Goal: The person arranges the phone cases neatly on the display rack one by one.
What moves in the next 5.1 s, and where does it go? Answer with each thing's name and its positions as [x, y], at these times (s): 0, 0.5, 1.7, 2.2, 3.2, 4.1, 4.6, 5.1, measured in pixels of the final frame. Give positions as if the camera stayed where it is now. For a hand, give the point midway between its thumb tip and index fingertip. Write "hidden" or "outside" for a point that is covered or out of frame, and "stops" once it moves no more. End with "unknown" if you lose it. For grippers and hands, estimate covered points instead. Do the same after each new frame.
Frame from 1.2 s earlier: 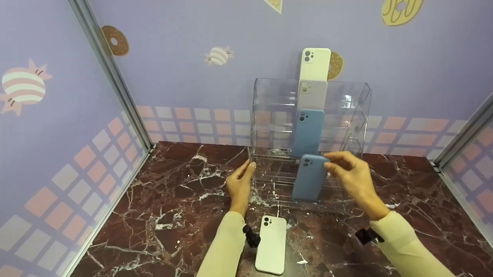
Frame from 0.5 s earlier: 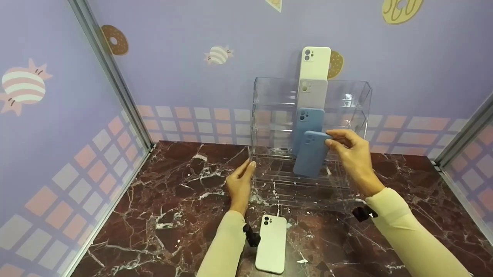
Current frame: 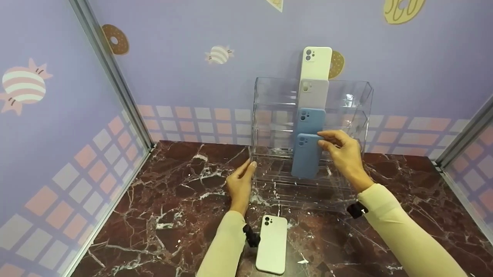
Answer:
white phone case: [272, 245] [272, 245] [272, 245] [272, 245] [271, 244] [280, 236] [289, 214] [299, 190]
right hand: [316, 135] [314, 138] [305, 175] [284, 209] [277, 226] [285, 209] [296, 193] [309, 174]

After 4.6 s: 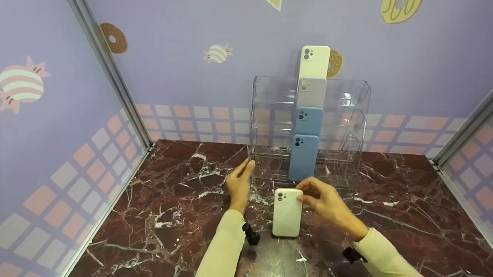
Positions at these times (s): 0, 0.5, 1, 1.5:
white phone case: [287, 212] [297, 188] [301, 180] [301, 183]
right hand: [294, 192] [307, 172] [311, 164] [310, 165]

